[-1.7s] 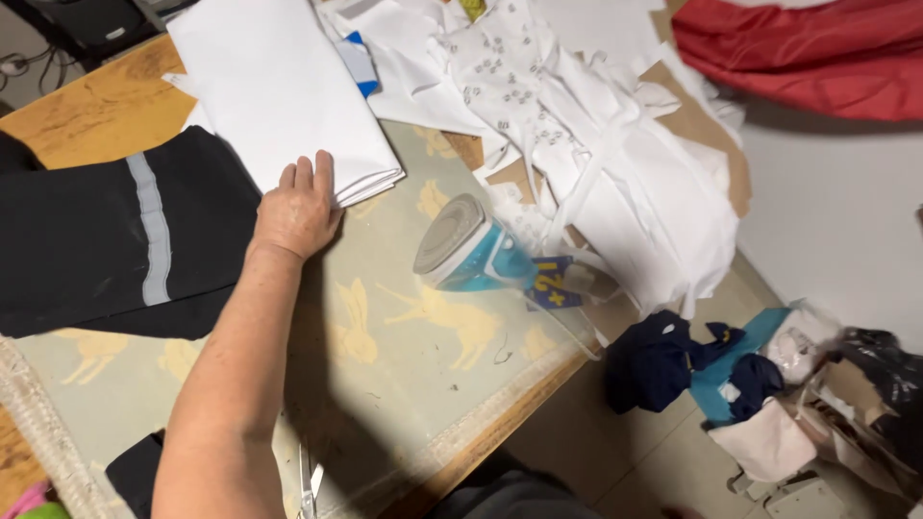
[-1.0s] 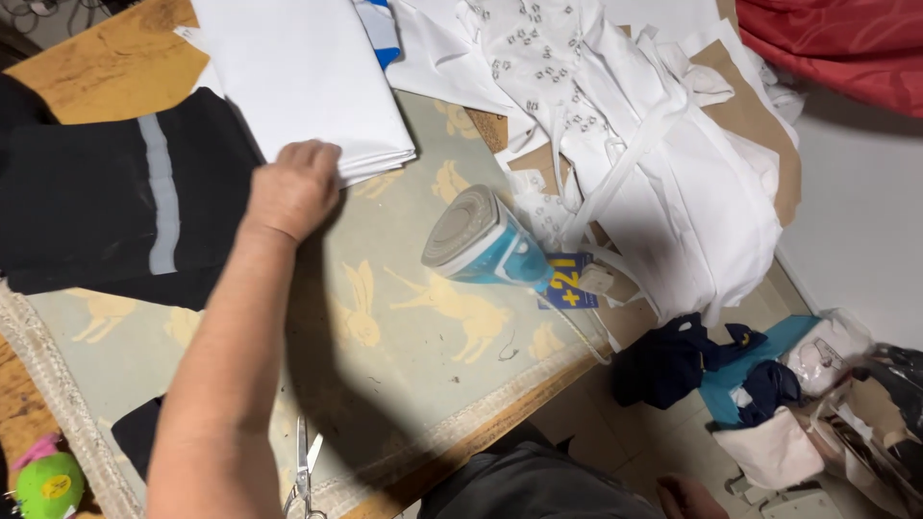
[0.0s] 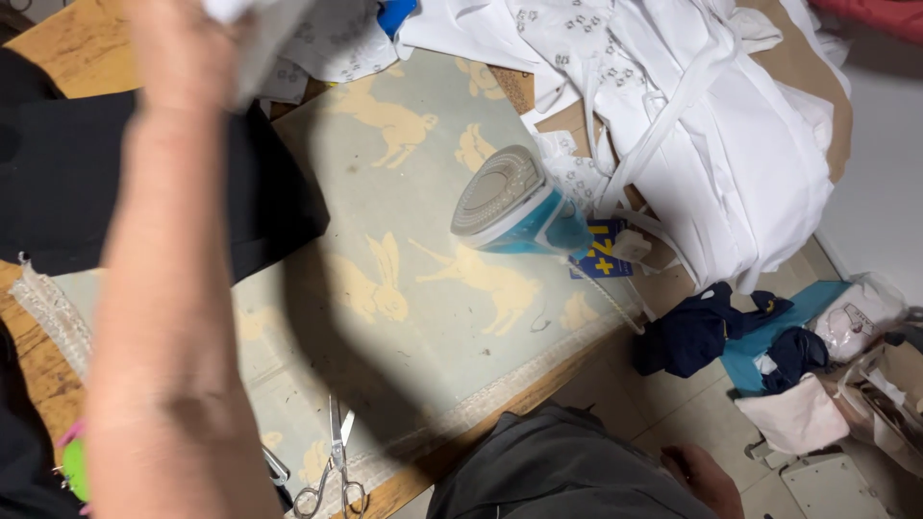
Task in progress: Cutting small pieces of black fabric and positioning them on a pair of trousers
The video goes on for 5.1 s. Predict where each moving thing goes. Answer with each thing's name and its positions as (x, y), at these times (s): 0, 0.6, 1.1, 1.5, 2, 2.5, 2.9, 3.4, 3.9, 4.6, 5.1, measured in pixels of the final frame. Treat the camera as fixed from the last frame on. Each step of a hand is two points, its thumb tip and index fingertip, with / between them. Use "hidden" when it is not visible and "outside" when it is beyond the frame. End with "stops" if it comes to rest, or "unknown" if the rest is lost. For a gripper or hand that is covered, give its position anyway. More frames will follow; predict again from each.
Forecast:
folded white cloth: (346, 36) (371, 21) stops
yellow tailor's chalk: hidden hidden hidden hidden hidden hidden hidden (298, 142) (478, 518) outside outside
right hand: (663, 462)/(660, 453) (662, 453)/(656, 442) (647, 457)/(645, 435) (652, 455)/(648, 434) (659, 452)/(656, 443) (652, 461)/(646, 449) (647, 460)/(642, 453) (651, 472)/(644, 462) (592, 493)/(583, 476) outside outside

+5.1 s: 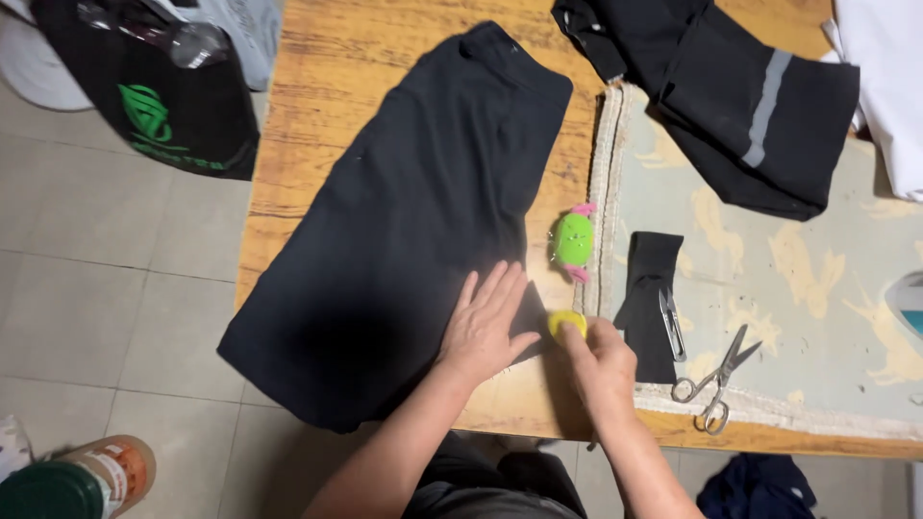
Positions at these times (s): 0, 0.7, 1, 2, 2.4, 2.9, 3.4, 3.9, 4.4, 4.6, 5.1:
yellow tailor's chalk: (567, 326) (543, 295) (541, 297) (557, 342) (570, 360) (562, 353) (725, 316) (737, 313) stops
wide black fabric piece: (532, 320) (532, 320) (532, 320) (532, 320) (532, 320) (532, 320) (532, 320) (532, 320) (532, 320) (478, 339) (503, 364)
left hand: (537, 338)/(524, 277) (532, 340)/(522, 272) (525, 339)/(521, 271) (536, 337)/(519, 271) (533, 337)/(519, 269) (533, 337)/(521, 268) (541, 362)/(546, 343) (444, 248)/(448, 250) (405, 269)/(414, 259) (447, 332)/(448, 314) (461, 358)/(464, 329)
right hand: (567, 326)/(570, 334) (531, 302)/(548, 302) (527, 305)/(543, 310) (546, 346)/(557, 349) (564, 362)/(571, 359) (568, 359)/(565, 357) (716, 325)/(720, 330) (551, 392)/(530, 354) (543, 347)/(554, 323) (525, 326)/(551, 304) (548, 376)/(560, 375)

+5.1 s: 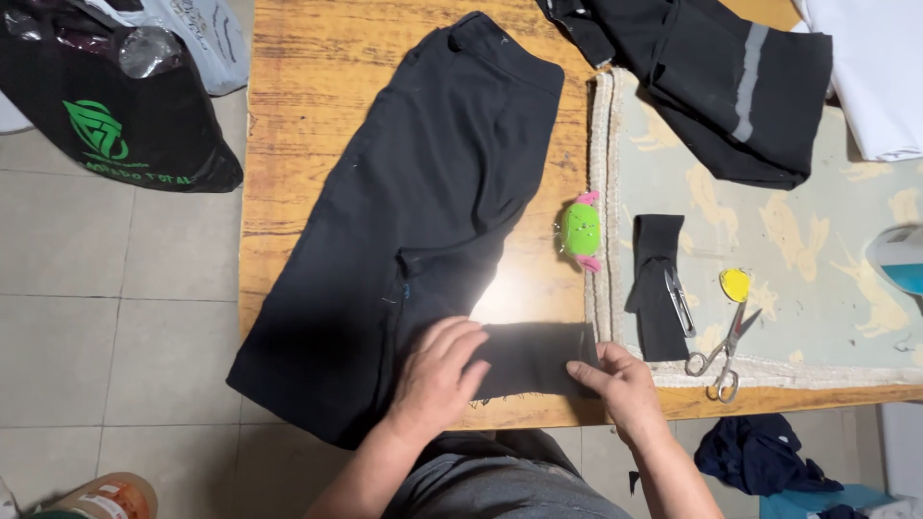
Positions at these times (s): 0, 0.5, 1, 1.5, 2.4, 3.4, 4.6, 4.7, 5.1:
wide black fabric piece: (522, 359) (596, 409) (631, 409) (734, 448) outside outside outside outside outside
large metal scissors: (725, 347) (725, 347) (725, 347) (725, 347) (738, 352) hidden outside outside outside
left hand: (485, 361)/(485, 332) (585, 375)/(577, 362) (529, 351)/(539, 344) (558, 381)/(628, 318) (734, 395)/(742, 358) (871, 444)/(862, 398) (888, 448)/(879, 401) (889, 453)/(886, 413) outside
right hand: (569, 367)/(580, 365) (590, 388)/(594, 372) (650, 366)/(656, 361) (664, 380)/(666, 364) (714, 378)/(734, 365) unknown

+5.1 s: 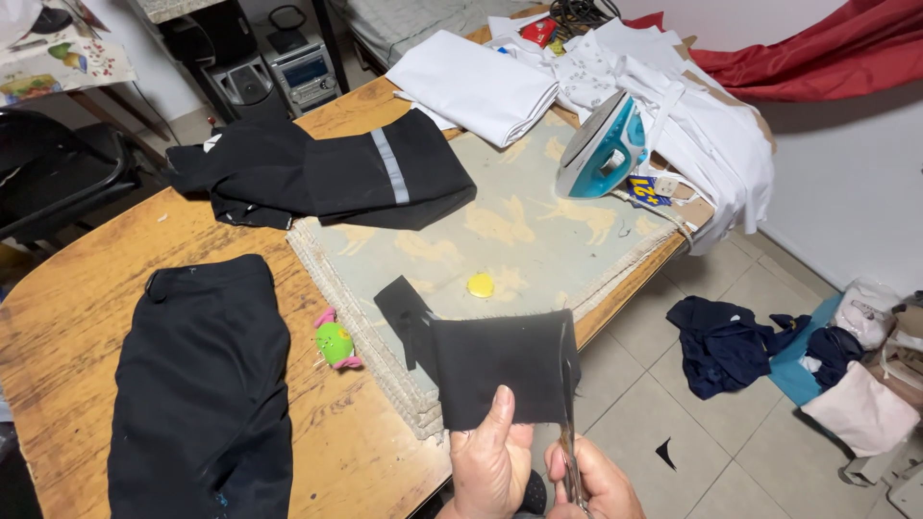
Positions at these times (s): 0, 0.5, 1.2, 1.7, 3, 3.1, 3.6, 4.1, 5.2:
wide black fabric piece: (505, 369) (524, 376) (548, 387) (562, 391) (567, 396) (559, 390) (581, 434) (548, 424) (554, 436)
large metal scissors: (570, 454) (578, 461) (598, 454) (605, 458) (686, 418) (714, 415) (676, 404) (627, 356) (619, 454)
left hand: (504, 386)/(494, 348) (524, 393)/(511, 355) (554, 407)/(540, 377) (569, 410)/(550, 378) (574, 420)/(540, 380) (570, 419)/(541, 377) (584, 453)/(603, 429) (554, 473)/(579, 398) (525, 410)/(553, 400)
right hand: (560, 516)/(562, 483) (551, 486)/(555, 457) (573, 476)/(558, 416) (582, 470)/(571, 409) (625, 443)/(635, 428) (663, 427)/(661, 406) (621, 432)/(646, 402) (581, 398)/(599, 360) (586, 493)/(580, 451)

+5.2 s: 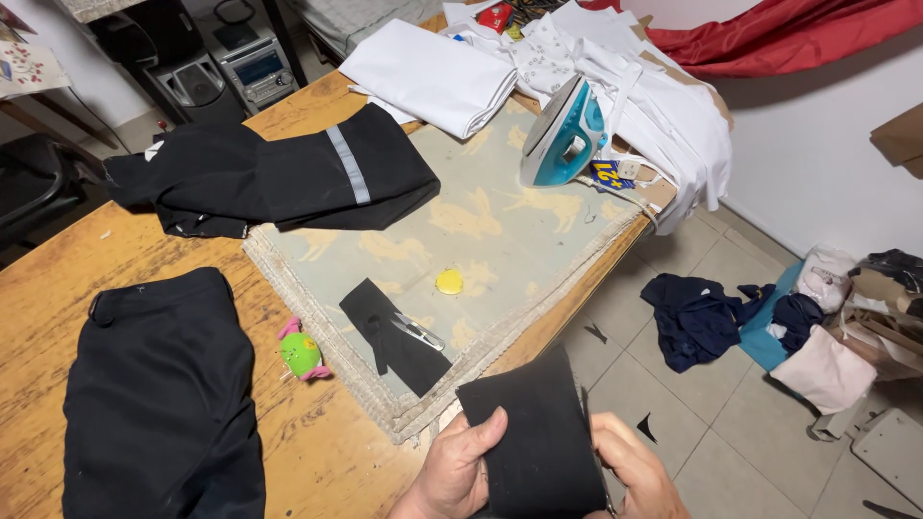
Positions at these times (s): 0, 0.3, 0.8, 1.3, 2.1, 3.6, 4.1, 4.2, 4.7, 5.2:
wide black fabric piece: (534, 435) (529, 431) (533, 432) (535, 429) (537, 438) (523, 462) (503, 405) (498, 416) (470, 403) (397, 399)
large metal scissors: (596, 454) (594, 448) (598, 452) (599, 448) (604, 444) (630, 453) (592, 431) (598, 418) (568, 398) (551, 372)
left hand: (503, 412)/(531, 398) (503, 414)/(529, 401) (507, 411)/(521, 417) (511, 411)/(518, 421) (519, 423)/(546, 417) (507, 439)/(477, 453) (458, 368)/(490, 370) (445, 366)/(479, 366) (408, 367)/(444, 361) (348, 399)/(393, 374)
right hand: (565, 496)/(559, 451) (583, 498)/(564, 450) (563, 495)/(557, 449) (572, 502)/(564, 458) (566, 501)/(568, 448) outside/(635, 486) (554, 492)/(572, 455) (558, 477)/(578, 448) (549, 446)/(559, 410) (536, 398)/(544, 371)

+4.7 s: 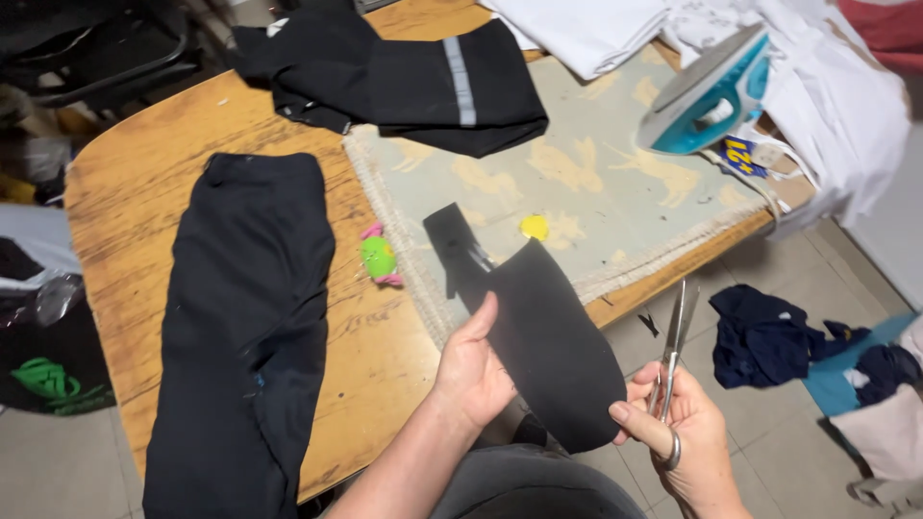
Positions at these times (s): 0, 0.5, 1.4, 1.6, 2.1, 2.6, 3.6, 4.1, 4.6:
wide black fabric piece: (548, 346) (481, 319) (441, 379) (386, 358) (381, 385) (366, 390) (366, 390) (403, 370) (449, 350)
large metal scissors: (671, 368) (649, 334) (574, 340) (624, 272) (604, 236) (593, 253) stops
left hand: (494, 293)/(531, 298) (433, 306)/(479, 296) (421, 364)/(426, 366) (408, 372)/(382, 342) (422, 383)/(380, 350) (264, 436)/(250, 423) (306, 454)/(314, 444) (342, 427)/(334, 414) (402, 381)/(384, 336)
right hand: (615, 410)/(634, 380) (607, 362)/(622, 339) (547, 364)/(558, 341) (604, 307)/(623, 300) (607, 267)/(619, 264) (312, 368)/(310, 356) (345, 347)/(354, 349) (431, 349)/(444, 320) (499, 320)/(508, 305)

